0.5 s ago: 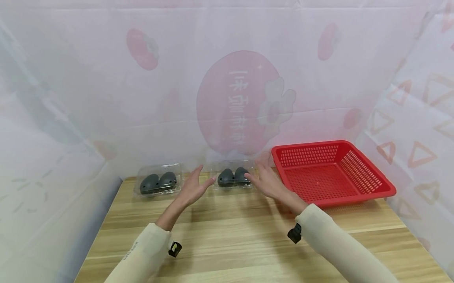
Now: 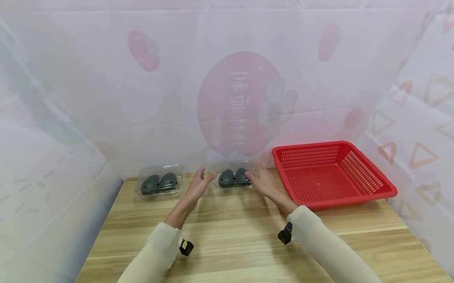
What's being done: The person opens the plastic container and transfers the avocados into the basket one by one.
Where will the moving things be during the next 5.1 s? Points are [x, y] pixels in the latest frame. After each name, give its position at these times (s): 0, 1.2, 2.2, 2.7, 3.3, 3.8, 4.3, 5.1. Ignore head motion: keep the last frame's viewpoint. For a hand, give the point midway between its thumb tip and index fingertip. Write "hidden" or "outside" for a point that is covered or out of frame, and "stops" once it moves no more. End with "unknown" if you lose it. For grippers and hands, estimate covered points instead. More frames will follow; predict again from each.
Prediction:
clear plastic clamshell container: [235, 176] [234, 176] [230, 184] [229, 191] [229, 201] stops
dark green avocado: [242, 177] [242, 177] [239, 183] [239, 191] [239, 201] stops
dark green avocado: [226, 178] [227, 179] [222, 185] [220, 193] [221, 203] stops
left hand: [203, 170] [208, 175] [203, 182] [201, 190] [201, 199] [200, 203] [200, 199] [226, 200]
right hand: [246, 166] [246, 170] [243, 176] [243, 183] [243, 193] [243, 196] [245, 198] [246, 209]

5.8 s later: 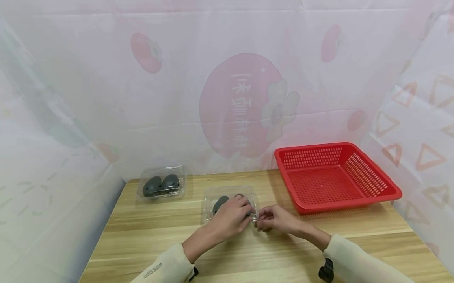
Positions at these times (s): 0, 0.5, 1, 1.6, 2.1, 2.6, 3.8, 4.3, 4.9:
left hand: [247, 215] [248, 219] [247, 217] [248, 216] [249, 215] [249, 215] [222, 202] [203, 199] [197, 209]
right hand: [250, 222] [250, 220] [251, 221] [248, 221] [248, 221] [248, 221] [250, 213] [243, 208] [224, 214]

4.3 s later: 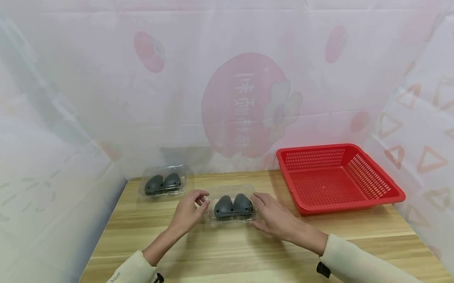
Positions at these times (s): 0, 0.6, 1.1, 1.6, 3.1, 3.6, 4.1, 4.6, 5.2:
left hand: [204, 199] [198, 208] [200, 222] [202, 224] [202, 224] [201, 224] [199, 225] [198, 226] [199, 211]
right hand: [244, 208] [225, 214] [214, 218] [207, 220] [204, 218] [203, 220] [204, 216] [205, 213] [212, 201]

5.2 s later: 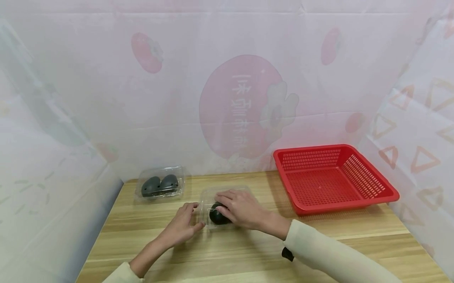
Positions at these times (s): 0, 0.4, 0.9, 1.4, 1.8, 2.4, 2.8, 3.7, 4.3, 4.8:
left hand: [197, 213] [201, 207] [206, 204] [207, 204] [208, 207] [208, 210] unknown
right hand: [210, 203] [216, 194] [224, 180] [229, 170] [233, 164] [238, 169] [241, 174] [240, 179] [242, 179] [238, 178]

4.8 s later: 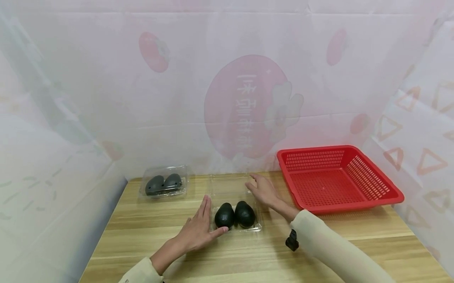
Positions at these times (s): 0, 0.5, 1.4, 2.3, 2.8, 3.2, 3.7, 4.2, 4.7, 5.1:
right hand: [242, 178] [233, 182] [232, 208] [235, 213] [233, 216] [233, 217] [232, 219] [233, 220] [232, 218] [234, 214]

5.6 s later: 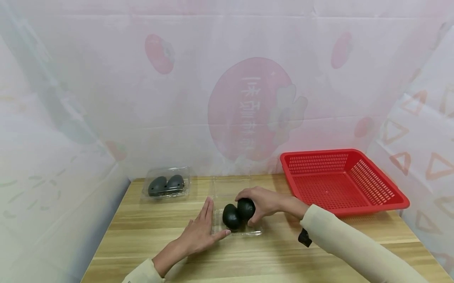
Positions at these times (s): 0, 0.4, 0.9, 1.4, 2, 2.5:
dark green avocado: [246, 208] [246, 205] [247, 200] [252, 197] [261, 187] [267, 181]
right hand: [236, 212] [234, 208] [234, 202] [240, 199] [248, 188] [254, 183]

